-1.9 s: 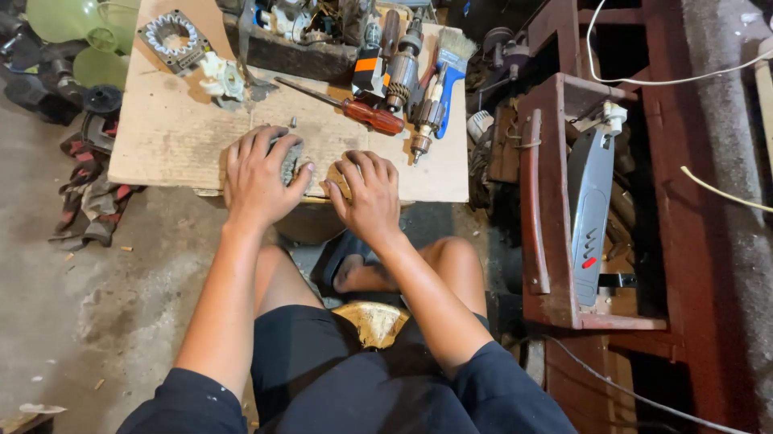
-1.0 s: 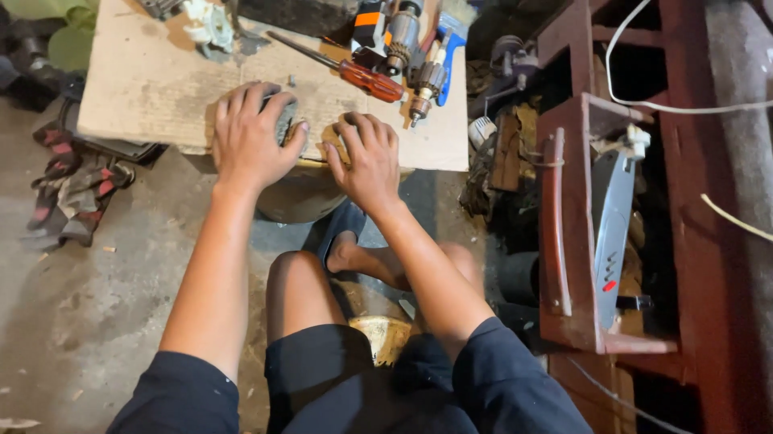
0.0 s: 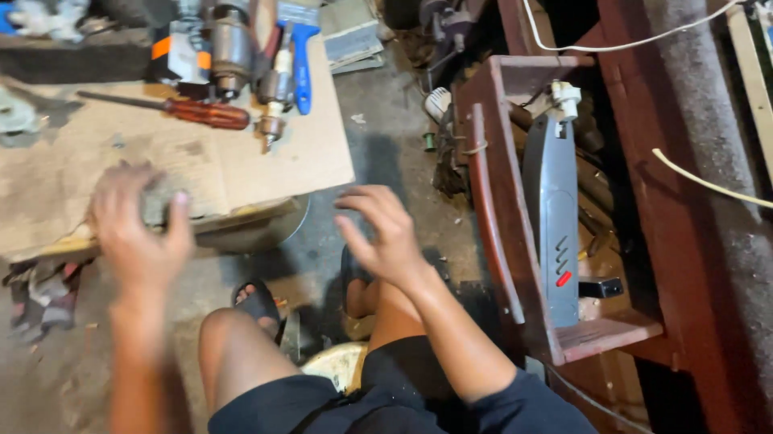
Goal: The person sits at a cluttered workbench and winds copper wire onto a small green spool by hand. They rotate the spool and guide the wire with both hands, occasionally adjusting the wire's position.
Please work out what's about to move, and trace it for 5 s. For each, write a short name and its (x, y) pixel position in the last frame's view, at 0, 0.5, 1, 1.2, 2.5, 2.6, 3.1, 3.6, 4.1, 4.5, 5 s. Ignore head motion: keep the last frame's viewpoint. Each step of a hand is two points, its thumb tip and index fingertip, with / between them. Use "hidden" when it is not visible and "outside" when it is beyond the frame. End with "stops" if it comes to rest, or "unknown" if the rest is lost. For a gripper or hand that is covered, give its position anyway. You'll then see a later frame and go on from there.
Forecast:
small green plastic spool: (429, 141) (429, 141) (429, 141) (429, 141) (429, 141) (429, 141) (429, 141) (429, 141) (413, 148) (389, 151) (374, 180)
left hand: (174, 193)/(157, 176) (444, 185)/(453, 211) (461, 194)/(478, 204) (471, 196)/(488, 200) (438, 134)/(449, 124) (426, 136)/(436, 129) (412, 143)/(412, 133) (398, 155)/(399, 155) (392, 168)/(392, 167) (376, 192)/(375, 190) (339, 305)/(345, 287)
right hand: (338, 217)/(339, 206) (455, 163)/(458, 154) (461, 160)/(466, 150) (460, 161)/(467, 152) (453, 147)/(458, 140) (442, 141)/(444, 135) (420, 134)/(420, 131) (416, 152)/(420, 145) (403, 164)/(408, 161) (391, 180)/(386, 181) (379, 238)/(372, 221)

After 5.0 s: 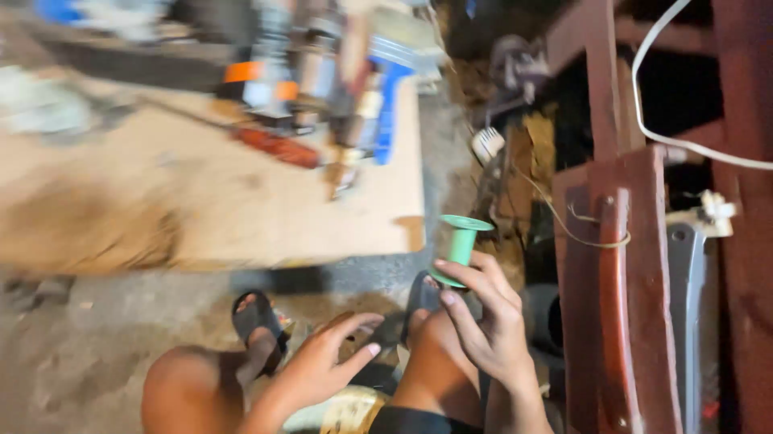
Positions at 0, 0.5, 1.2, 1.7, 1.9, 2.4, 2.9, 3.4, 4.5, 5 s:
small green plastic spool: (459, 247) (196, 391) hidden hidden hidden hidden hidden hidden hidden hidden
cardboard-topped drum worktable: (181, 157) (181, 157) (181, 8) outside outside outside outside (281, 42) (342, 158) (350, 184)
left hand: (375, 348)/(383, 316) (213, 383)/(206, 347) (136, 262)/(83, 233) (113, 228)/(60, 192) (108, 224)/(50, 183) (201, 259)/(143, 213) (250, 294)/(192, 246) (292, 320)/(248, 279) (329, 387)/(319, 342) (326, 400)/(327, 356)
right hand: (444, 292)/(435, 262) (297, 297)/(269, 263) (285, 258)/(266, 222) (277, 231)/(252, 186) (271, 225)/(241, 179) (343, 236)/(328, 203) (378, 235)/(377, 204) (412, 262)/(428, 241) (450, 343)/(481, 333) (457, 354)/(488, 350)

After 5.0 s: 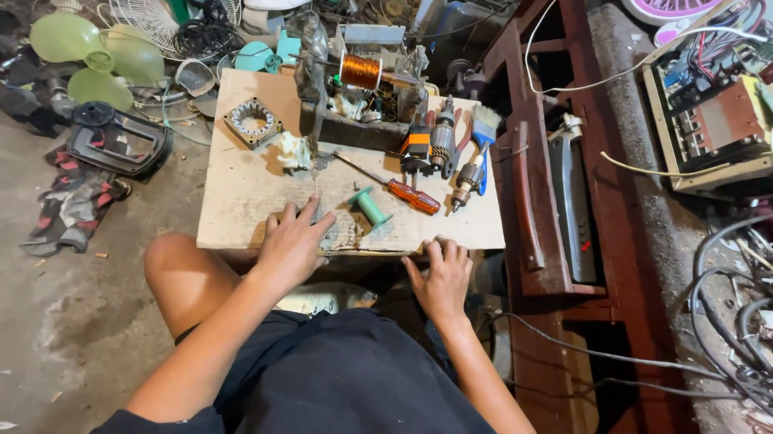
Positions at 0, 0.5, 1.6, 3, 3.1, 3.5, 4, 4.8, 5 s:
small green plastic spool: (370, 210) (370, 210) (344, 185) (350, 221) (350, 221) (350, 221) (350, 220) (350, 215) (344, 209)
left hand: (320, 262)/(332, 220) (327, 266)/(330, 220) (345, 201)/(338, 178) (382, 79)/(384, 61) (389, 74)/(386, 55) (386, 74)/(371, 53) (379, 83)/(370, 50) (342, 229)/(340, 200) (343, 222)/(337, 204)
right hand: (406, 264)/(425, 251) (427, 233)/(440, 225) (385, 165)/(386, 161) (377, 164)/(360, 144) (371, 152)/(358, 135) (378, 149)/(370, 139) (360, 180)/(355, 173) (362, 243)/(359, 222) (368, 251)/(370, 237)

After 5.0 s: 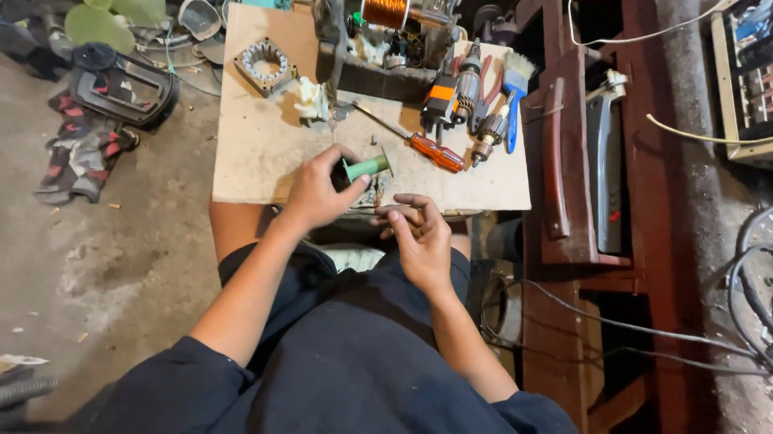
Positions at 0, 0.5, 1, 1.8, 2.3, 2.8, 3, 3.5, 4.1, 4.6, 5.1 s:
small green plastic spool: (366, 168) (367, 178) (366, 181) (366, 193) (365, 173) (364, 157) (363, 156) (368, 171) (363, 163) (365, 161) (362, 153)
left hand: (367, 181)/(360, 161) (364, 184)/(366, 168) (366, 189)/(365, 173) (362, 203)/(359, 183) (365, 180)/(359, 163) (360, 160)/(353, 152) (359, 152)/(355, 135) (379, 190)/(374, 165) (347, 149)/(348, 133) (356, 151)/(362, 147) (354, 158)/(347, 142)
right hand: (394, 212)/(396, 198) (376, 220)/(379, 208) (359, 227)/(359, 214) (382, 146)/(351, 149) (405, 169)/(380, 160) (355, 199)/(387, 174) (367, 189)/(367, 183) (380, 183)/(380, 192) (376, 181)/(374, 182) (378, 180)/(379, 187) (368, 176)/(371, 183)

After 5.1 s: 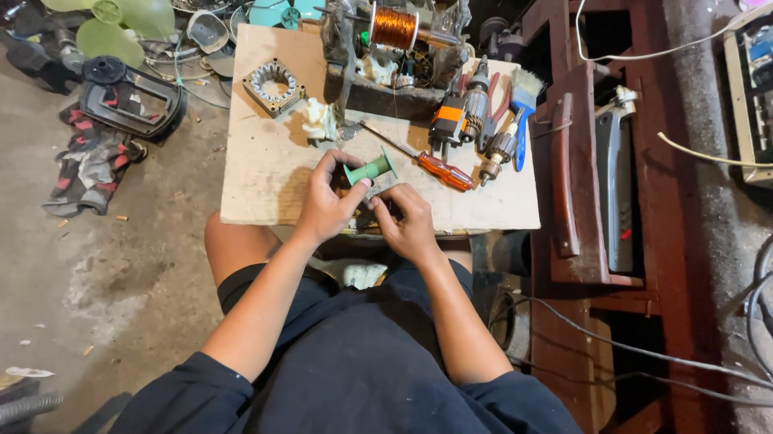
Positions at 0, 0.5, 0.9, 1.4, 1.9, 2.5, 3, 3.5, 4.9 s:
left hand: (360, 179)/(354, 162) (362, 183)/(356, 166) (375, 184)/(353, 165) (360, 170)/(351, 154) (360, 166)/(354, 156) (356, 157)/(354, 151) (363, 154)/(359, 147) (356, 152)/(353, 150) (372, 164)/(366, 147)
right hand: (375, 197)/(377, 204) (382, 200)/(384, 203) (380, 200)/(382, 202) (387, 200)/(392, 179) (386, 196)/(387, 191) (382, 189)/(392, 190) (384, 176)/(401, 157) (372, 182)/(391, 160) (380, 179)/(398, 170)

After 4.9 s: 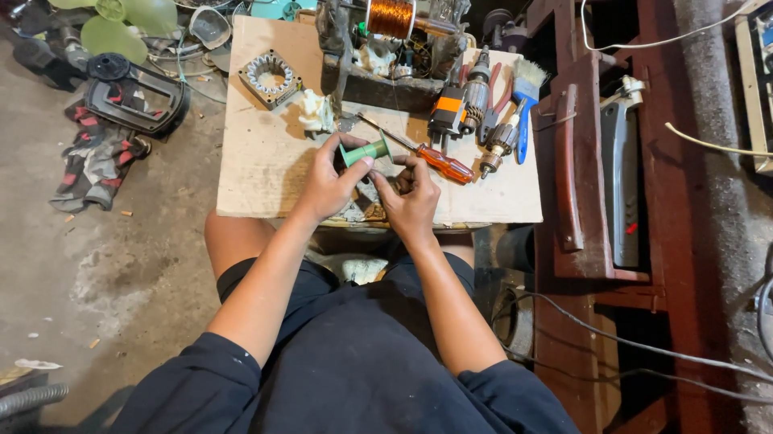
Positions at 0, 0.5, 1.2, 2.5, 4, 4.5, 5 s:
small green plastic spool: (365, 153) (360, 148) (363, 148) (368, 166) (382, 175) (360, 150) (373, 157)
left hand: (368, 158)/(363, 141) (365, 153)/(354, 140) (366, 149)/(357, 141) (382, 181)/(376, 159) (380, 187)/(381, 164) (364, 160)/(358, 144) (374, 165)/(371, 145)
right hand: (377, 173)/(395, 164) (376, 170)/(383, 175) (377, 176)/(375, 174) (382, 161)/(384, 157) (390, 149)/(393, 146) (373, 173)/(377, 174) (382, 181)/(382, 179)

